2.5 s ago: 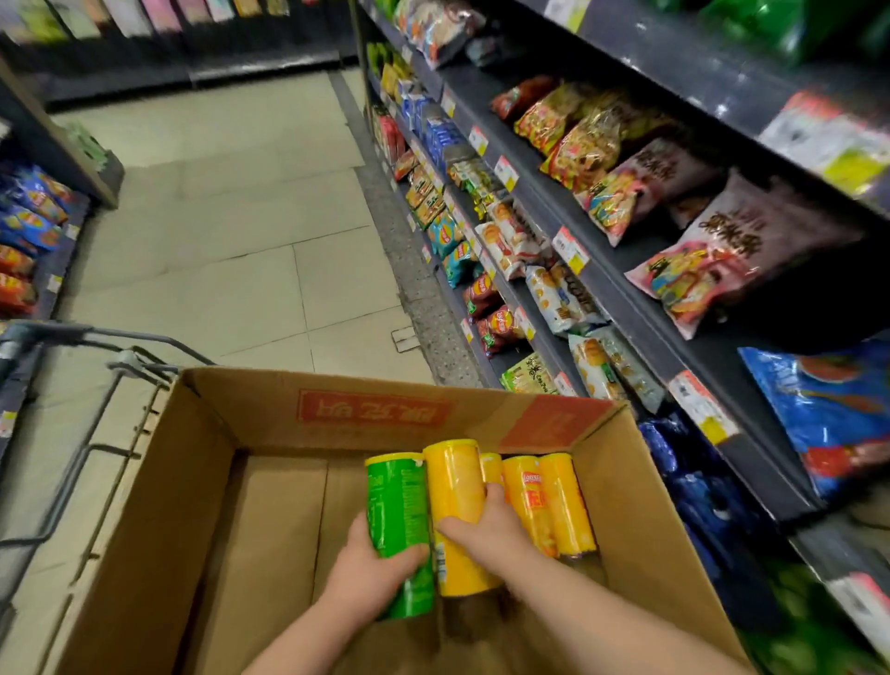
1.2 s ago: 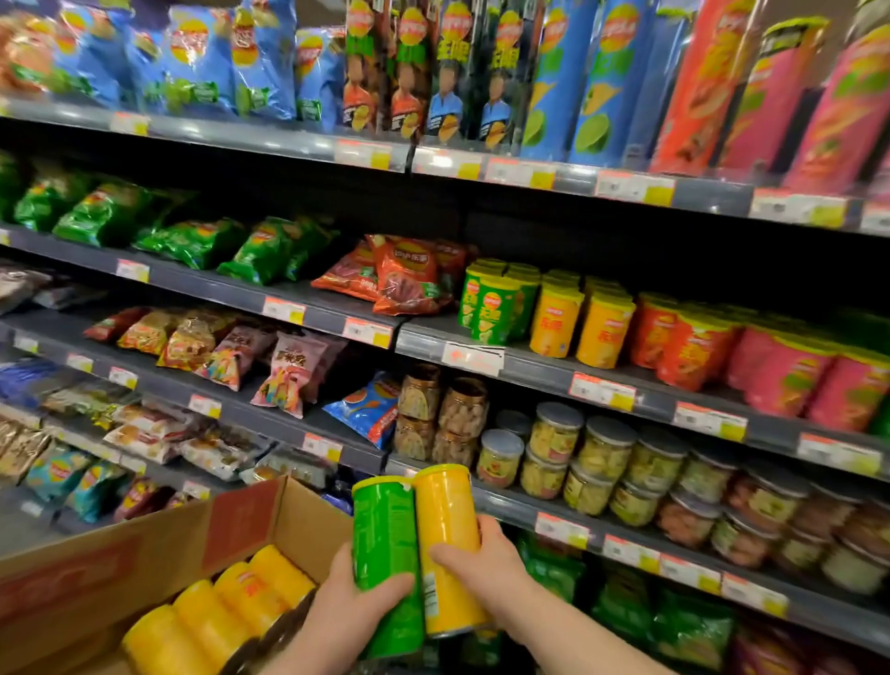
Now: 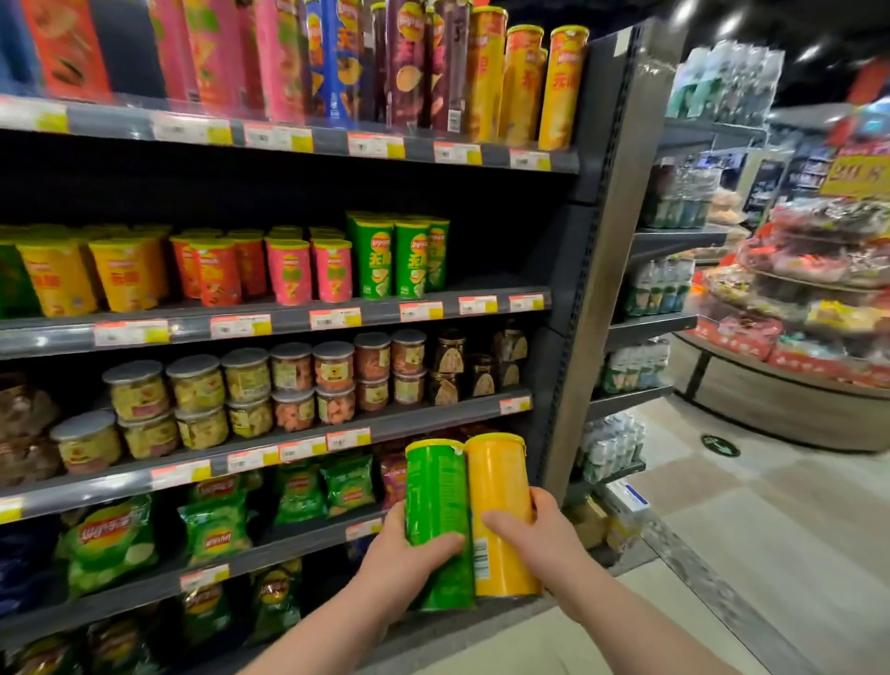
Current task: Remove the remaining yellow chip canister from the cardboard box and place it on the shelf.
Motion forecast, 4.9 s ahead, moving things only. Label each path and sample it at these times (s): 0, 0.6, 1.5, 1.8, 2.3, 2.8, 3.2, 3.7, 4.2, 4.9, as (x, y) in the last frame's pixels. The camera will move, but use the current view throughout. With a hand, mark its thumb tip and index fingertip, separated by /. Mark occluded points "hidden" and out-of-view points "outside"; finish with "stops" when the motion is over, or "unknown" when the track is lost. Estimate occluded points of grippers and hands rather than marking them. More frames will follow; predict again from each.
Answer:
green chip canister: (439, 523) (500, 389) (484, 299) (490, 288) (486, 272) (491, 248) (488, 243) (468, 257) (467, 257) (458, 257)
yellow chip canister: (502, 514) (549, 403) (510, 290) (506, 256) (480, 258) (481, 250) stops
left hand: (464, 532)/(425, 500) (522, 403)/(494, 391) (488, 308)/(463, 298) (490, 302)/(472, 288) (485, 285)/(466, 272) (497, 264)/(478, 251) (488, 286)/(471, 273) (472, 316)/(463, 292) stops
right hand: (483, 507)/(516, 483) (535, 395)/(562, 389) (503, 287)/(515, 276) (499, 256)/(508, 249) (473, 265)/(484, 251) (482, 245)/(479, 245) (474, 257)/(480, 240) (463, 286)/(467, 272) (460, 287)/(465, 271) (453, 289)/(462, 275)

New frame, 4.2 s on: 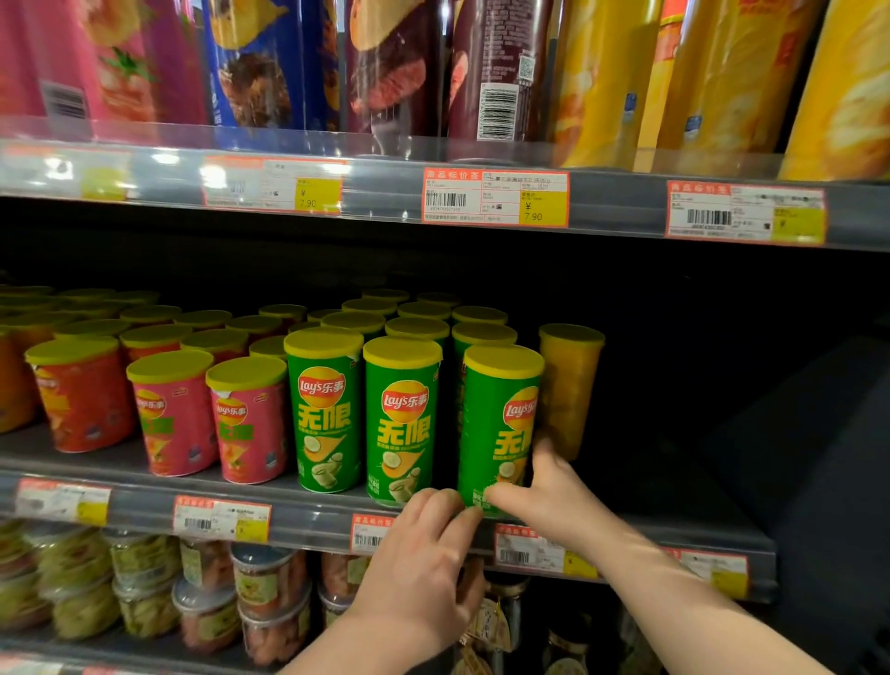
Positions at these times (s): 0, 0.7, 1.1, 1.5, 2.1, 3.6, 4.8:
green chip canister: (498, 430) (481, 423) (481, 422) (499, 426) (499, 426) hidden hidden
left hand: (484, 576)/(477, 513) (482, 567)/(480, 509) (487, 603)/(479, 523) (484, 629)/(464, 572) outside unknown
right hand: (479, 489)/(508, 446) (464, 489)/(504, 447) (463, 485)/(499, 440) (511, 538)/(500, 493) outside unknown

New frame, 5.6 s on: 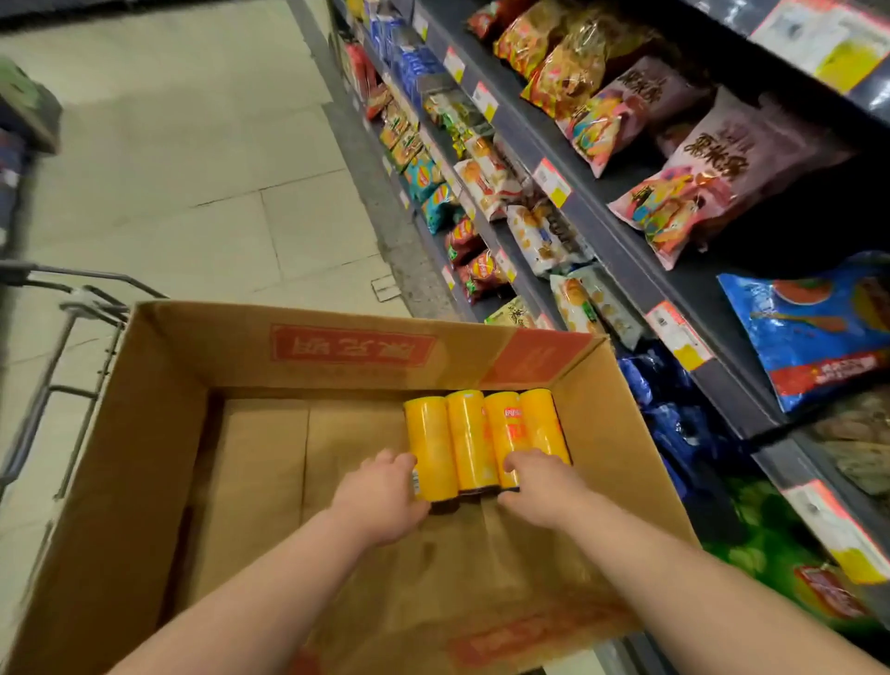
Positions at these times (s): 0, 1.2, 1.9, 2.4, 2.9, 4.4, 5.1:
yellow chip canister: (431, 447) (420, 447) (458, 446) (481, 466) (606, 574) hidden hidden
yellow chip canister: (471, 441) (459, 444) (500, 443) (547, 464) (711, 605) hidden hidden
left hand: (432, 498)/(416, 456) (446, 456)/(400, 450) (486, 451)/(450, 453) (516, 484)/(477, 457) (658, 620)/(616, 564) unknown
right hand: (497, 491)/(504, 466) (445, 454)/(473, 433) (479, 455)/(516, 433) (514, 482)/(561, 457) (652, 604)/(733, 578) unknown

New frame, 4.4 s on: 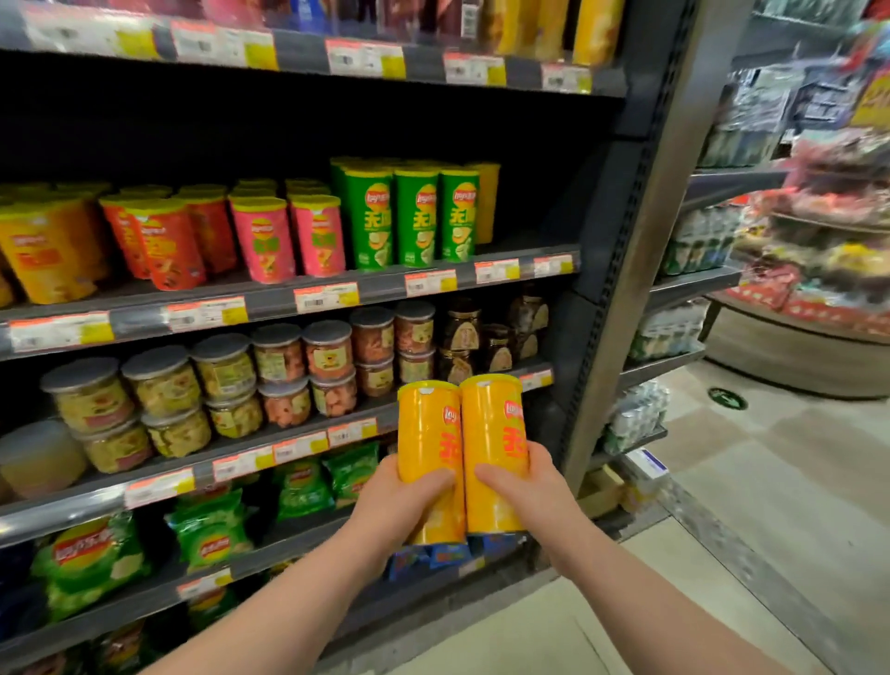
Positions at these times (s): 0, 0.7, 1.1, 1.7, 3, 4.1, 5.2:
yellow chip canister: (485, 202) (485, 202) (485, 202) (485, 202) (489, 198) (483, 196) (488, 157)
yellow chip canister: (431, 462) (548, 317) (511, 274) (514, 240) (528, 216) (529, 220) (535, 224)
yellow chip canister: (495, 452) (595, 329) (563, 266) (537, 207) (521, 208) (521, 208) (507, 195)
left hand: (464, 464)/(442, 453) (561, 331)/(537, 326) (519, 290)/(502, 283) (518, 273)/(490, 264) (543, 258)/(495, 252) stops
right hand: (474, 458)/(506, 432) (577, 334)/(604, 320) (551, 270)/(573, 257) (524, 220)/(544, 200) (478, 178)/(468, 146) (480, 186)/(464, 160) (502, 183)/(492, 155)

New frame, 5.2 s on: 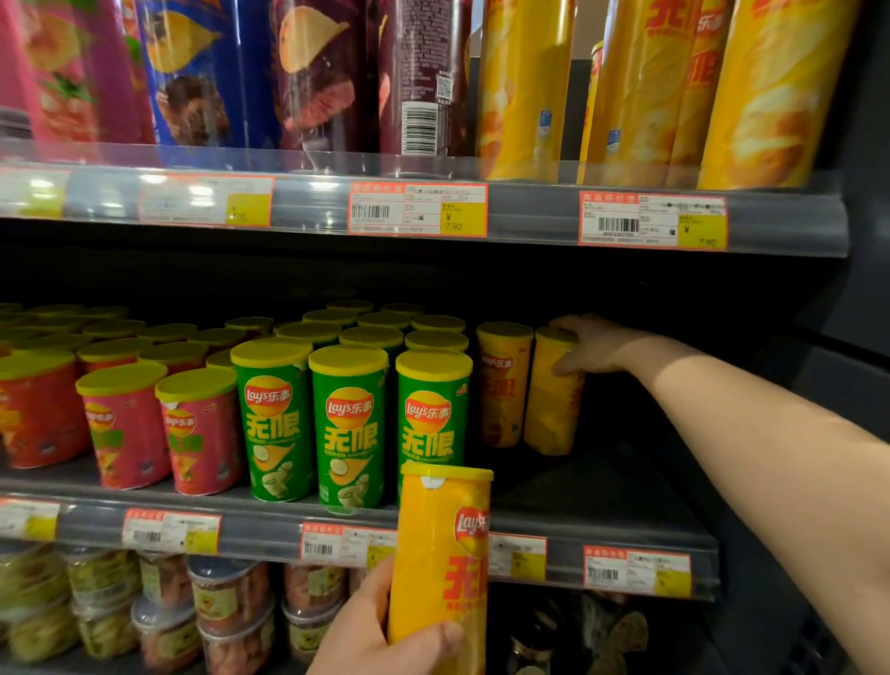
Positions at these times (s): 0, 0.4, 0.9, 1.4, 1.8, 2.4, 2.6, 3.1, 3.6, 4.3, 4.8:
yellow chip canister: (439, 576) (487, 568) (555, 468) (513, 419) (510, 412) (511, 413) (517, 414) (517, 414) hidden hidden hidden
yellow chip canister: (553, 391) (570, 380) (570, 380) (570, 380) (570, 380) (570, 380) (570, 380) (570, 380) hidden hidden hidden
left hand: (472, 671)/(445, 543) (509, 631)/(492, 527) (577, 505)/(517, 418) (524, 603)/(518, 553) (525, 595)/(512, 557) (525, 602)/(512, 551) (505, 604)/(498, 535) outside outside unknown
right hand: (550, 370)/(547, 320) (542, 333)/(554, 301) (547, 474)/(546, 408) (487, 438)/(527, 401) (479, 457)/(520, 426) (488, 466)/(518, 434) (507, 470)/(531, 426) outside/(359, 671) outside unknown

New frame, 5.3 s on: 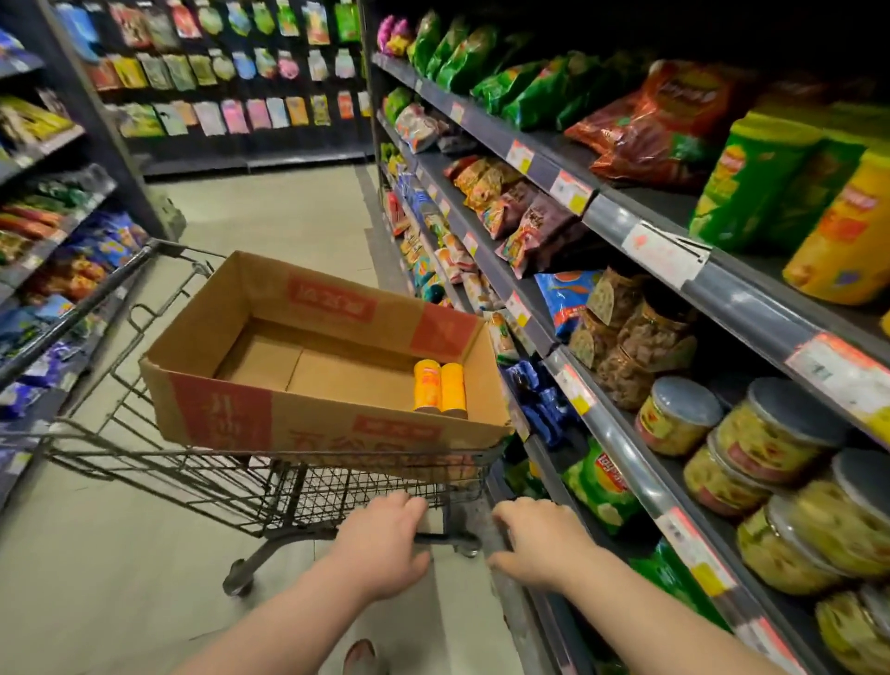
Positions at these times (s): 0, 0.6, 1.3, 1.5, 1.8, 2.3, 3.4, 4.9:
yellow chip canister: (427, 385) (427, 385) (427, 385) (427, 385) (427, 385) (425, 382) (409, 384) (495, 382)
yellow chip canister: (453, 388) (453, 388) (453, 388) (453, 388) (453, 388) (451, 387) (439, 391) (558, 426)
left hand: (431, 546)/(423, 500) (374, 395)/(377, 372) (391, 376)/(390, 361) (405, 374)/(402, 362) (414, 388)/(410, 376) (427, 385)/(409, 378) (424, 381)/(401, 384) (499, 384)/(514, 369)
right hand: (489, 550)/(493, 509) (417, 424)/(433, 409) (442, 382)/(451, 373) (447, 382)/(453, 376) (451, 386)/(455, 386) (443, 388)/(460, 386) (422, 382)/(449, 391) (525, 395)/(592, 422)

